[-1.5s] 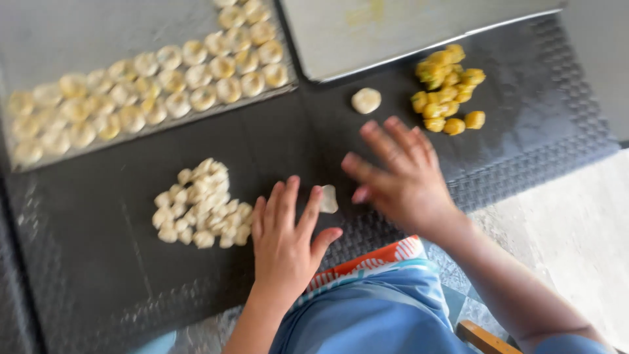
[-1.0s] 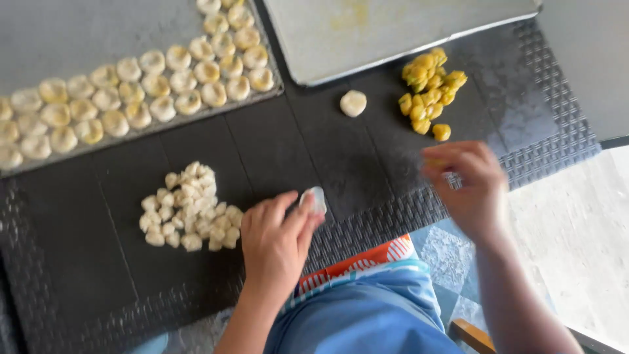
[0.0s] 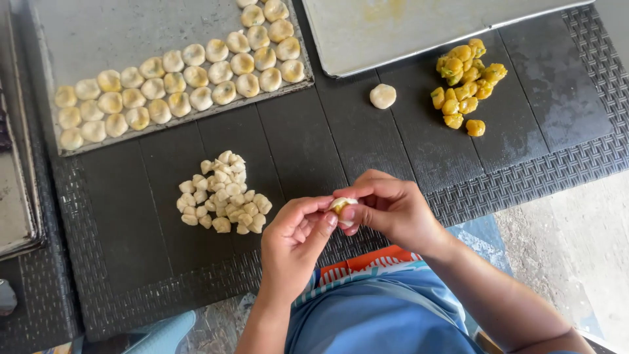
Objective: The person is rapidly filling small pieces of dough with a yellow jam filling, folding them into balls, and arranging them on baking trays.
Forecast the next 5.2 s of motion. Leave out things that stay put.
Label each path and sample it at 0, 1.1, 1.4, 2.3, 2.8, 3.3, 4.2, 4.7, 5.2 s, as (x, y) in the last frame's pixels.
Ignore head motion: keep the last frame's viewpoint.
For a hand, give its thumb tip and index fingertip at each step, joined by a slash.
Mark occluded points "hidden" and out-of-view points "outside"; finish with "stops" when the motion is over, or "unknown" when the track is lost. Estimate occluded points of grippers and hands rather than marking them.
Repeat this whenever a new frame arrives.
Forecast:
white dough piece for a filled pastry: (344, 209) (343, 211) (343, 206) (335, 204) (343, 214) (349, 204) (338, 183) (340, 186) (339, 194)
yellow filling lump: (339, 206) (342, 210) (340, 208) (336, 201) (345, 215) (345, 203) (336, 183) hidden hidden
left hand: (332, 219)/(331, 199) (338, 228)/(330, 200) (338, 226)/(330, 201) (326, 213)/(320, 190) (332, 222)/(329, 202) (335, 212)/(330, 186) (335, 191)/(321, 172) (339, 185)/(332, 181) (280, 205)/(278, 191)
right hand: (343, 218)/(337, 196) (352, 209)/(355, 200) (352, 205)/(351, 207) (620, 212)/(586, 195) (396, 207)/(356, 175) (348, 211)/(342, 188) (341, 182)/(330, 178) (351, 188)/(341, 169) (337, 202)/(335, 168)

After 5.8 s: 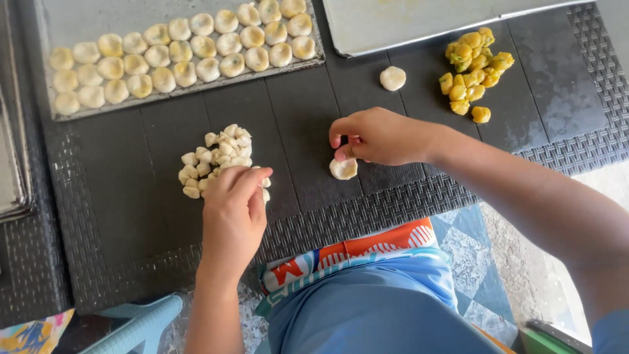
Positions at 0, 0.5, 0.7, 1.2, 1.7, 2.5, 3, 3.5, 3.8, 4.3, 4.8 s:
white dough piece for a filled pastry: (343, 168) (342, 169) (342, 173) (349, 93) stops
white dough piece for a filled pastry: hidden (304, 190) (318, 192) (342, 175) (356, 178) (363, 174) (366, 171) (346, 164) (351, 173) (352, 169) (352, 165)
white dough piece for a filled pastry: hidden hidden hidden hidden hidden hidden (292, 149) (310, 135) stops
left hand: (256, 182)/(270, 173) (312, 199)/(290, 190) (320, 195)/(319, 184) (338, 186)/(335, 173) (353, 188)/(351, 177) (231, 136)/(228, 134) (304, 153)/(306, 151) (342, 174)/(343, 139) (364, 207)/(348, 163) (365, 209)/(362, 174) (343, 169)/(343, 165)
right hand: (336, 153)/(339, 146) (337, 165)/(336, 147) (344, 175)/(341, 165) (338, 180)/(330, 162) (351, 189)/(342, 178) (366, 176)/(353, 175) (361, 179)/(355, 163) (348, 166)/(351, 153) (359, 203)/(353, 164) (484, 116)/(493, 97) (354, 183)/(354, 174)

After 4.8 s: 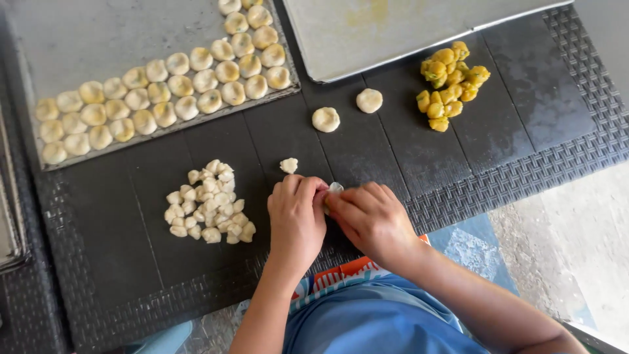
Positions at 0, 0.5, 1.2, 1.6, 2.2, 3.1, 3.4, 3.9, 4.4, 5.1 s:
white dough piece for a filled pastry: (334, 190) (331, 213) (336, 204) (331, 210) (338, 213) (357, 121) stops
white dough piece for a filled pastry: (289, 165) (289, 165) (289, 165) (289, 165) (289, 165) (313, 179) (322, 188) (335, 201) (332, 201) (334, 214)
yellow filling lump: (438, 124) (438, 124) (438, 124) (438, 124) (438, 124) (438, 124) (438, 124) (438, 124) (361, 200) hidden
left hand: (324, 196)/(323, 192) (323, 214)/(327, 204) (331, 217)/(329, 200) (329, 212)/(328, 210) (325, 227)/(324, 206) (313, 189)/(312, 179) (324, 217)/(319, 187) (346, 237)/(331, 195) (323, 206)/(321, 189) (331, 218)/(329, 208)
right hand: (332, 213)/(332, 203) (340, 211)/(333, 203) (345, 213)/(331, 203) (338, 212)/(326, 200) (334, 217)/(323, 191) (336, 166)/(346, 158) (326, 201)/(323, 195) (426, 127)/(459, 103) (363, 205)/(363, 188) (333, 217)/(333, 200)

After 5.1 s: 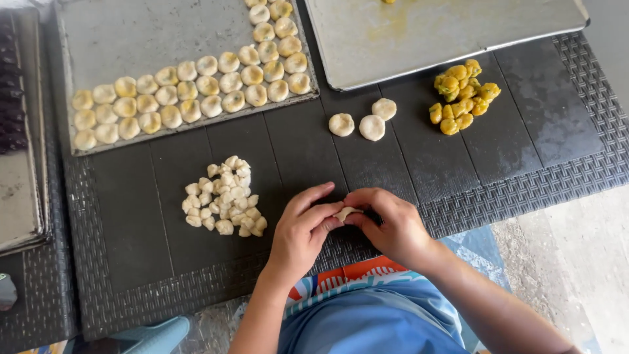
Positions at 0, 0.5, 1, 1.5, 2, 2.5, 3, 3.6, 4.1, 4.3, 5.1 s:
white dough piece for a filled pastry: (346, 212) (348, 195) (341, 206) (345, 207) (348, 211) (325, 169) (303, 129) stops
white dough piece for a filled pastry: hidden hidden hidden hidden hidden hidden (331, 202) (338, 202) (343, 201) stops
yellow filling lump: hidden hidden hidden hidden hidden hidden (467, 119) (467, 119) (467, 119) (469, 139) (342, 200)
left hand: (343, 217)/(342, 206) (353, 211)/(348, 198) (345, 216)/(341, 208) (341, 216)/(332, 194) (341, 225)/(330, 202) (214, 178)/(214, 165) (316, 206)/(314, 197) (339, 222)/(331, 188) (352, 235)/(342, 199) (349, 232)/(341, 200) (334, 204)/(334, 201)
right hand: (345, 216)/(346, 200) (357, 201)/(349, 194) (347, 201)/(343, 191) (340, 206)/(342, 179) (347, 213)/(342, 191) (334, 174)/(325, 166) (338, 214)/(332, 200) (341, 212)/(334, 199) (431, 147)/(422, 121) (464, 145)/(468, 128) (345, 217)/(343, 211)

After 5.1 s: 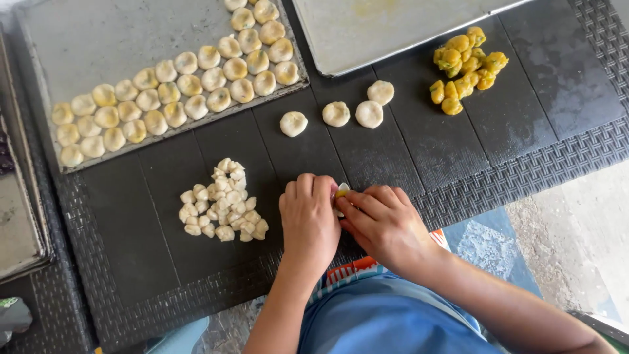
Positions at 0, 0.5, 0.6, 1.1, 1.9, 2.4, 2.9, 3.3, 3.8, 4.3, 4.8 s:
white dough piece for a filled pastry: (342, 196) (339, 209) (347, 211) (356, 197) (348, 198) (340, 198) (351, 203) (346, 213) (408, 103) stops
yellow filling lump: (340, 195) (351, 208) (354, 211) hidden hidden hidden hidden hidden hidden hidden hidden
left hand: (333, 198)/(332, 195) (333, 211)/(337, 194) (338, 216)/(338, 205) (341, 207)/(338, 195) (343, 199)/(334, 193) (335, 205)/(328, 186) (314, 215)/(319, 203) (251, 211)/(246, 207) (244, 171)/(227, 160) (261, 189)/(258, 167) (316, 204)/(323, 189)
right hand: (345, 214)/(342, 207) (345, 207)/(342, 200) (349, 223)/(341, 202) (353, 192)/(350, 189) (349, 205)/(341, 185) (338, 201)/(341, 187) (350, 207)/(338, 182) (351, 214)/(350, 208) (389, 165)/(390, 154) (385, 186)/(384, 180) (353, 193)/(354, 182)

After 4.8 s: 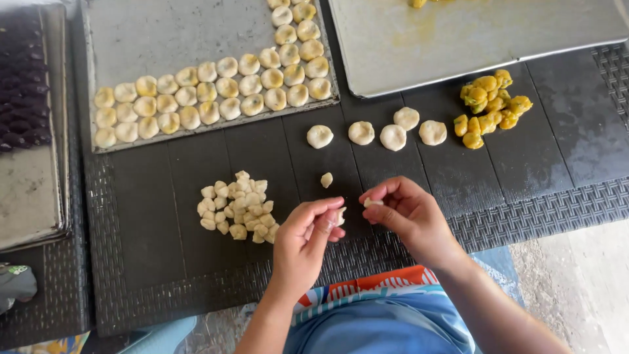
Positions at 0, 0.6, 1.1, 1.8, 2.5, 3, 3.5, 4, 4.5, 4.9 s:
small white dough piece: (326, 180) (326, 180) (326, 180) (326, 176) (368, 246) (397, 221) (397, 222) (366, 217) (346, 207) (353, 211)
small white dough piece: (372, 203) (372, 230) (382, 228) (392, 172) stops
small white dough piece: hidden hidden hidden hidden hidden hidden hidden (236, 173) (258, 157) (258, 157)
left hand: (335, 218)/(342, 204) (362, 244)/(360, 232) (246, 174)/(228, 185) (305, 217)/(311, 206) (358, 259)/(353, 256) (337, 224)/(336, 207) (266, 176)/(265, 167) (236, 181)/(237, 167) (360, 254)/(345, 211) (361, 252)/(347, 207)
right hand: (370, 212)/(371, 201) (362, 241)/(357, 229) (366, 237)/(362, 234) (333, 185)/(321, 176) (364, 259)/(354, 248) (382, 228)/(375, 221) (384, 231)/(381, 218) (367, 222)/(357, 210) (352, 243)/(350, 213) (425, 158)/(439, 142)

